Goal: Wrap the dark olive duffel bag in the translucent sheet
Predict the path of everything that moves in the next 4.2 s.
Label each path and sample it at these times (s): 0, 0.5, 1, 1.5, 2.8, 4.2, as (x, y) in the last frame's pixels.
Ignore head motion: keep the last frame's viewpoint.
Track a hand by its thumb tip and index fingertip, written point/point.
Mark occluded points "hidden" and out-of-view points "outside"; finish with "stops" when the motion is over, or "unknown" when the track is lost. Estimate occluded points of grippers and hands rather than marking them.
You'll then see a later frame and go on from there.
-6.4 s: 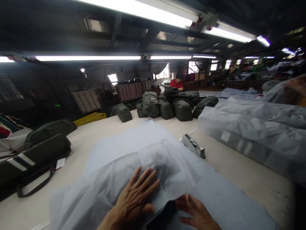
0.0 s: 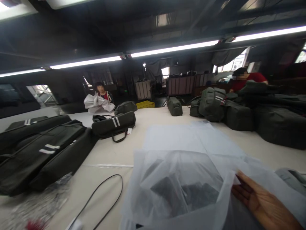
translucent white wrapping sheet: (184, 192) (195, 183) (202, 174) (203, 173) (195, 169) (219, 186)
right hand: (236, 175)/(238, 173) (235, 170)/(235, 172) (232, 164)/(226, 169) (230, 182)/(220, 160) (218, 166)/(221, 165) outside/(274, 220)

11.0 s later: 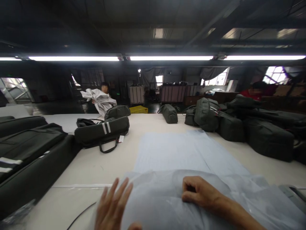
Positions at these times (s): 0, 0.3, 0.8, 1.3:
left hand: (137, 221)/(129, 188) (149, 215)/(148, 213) (152, 202)/(149, 203) (153, 198)/(147, 199)
right hand: (185, 198)/(189, 198) (176, 188)/(174, 188) (172, 215)/(170, 208) (180, 212)/(184, 204)

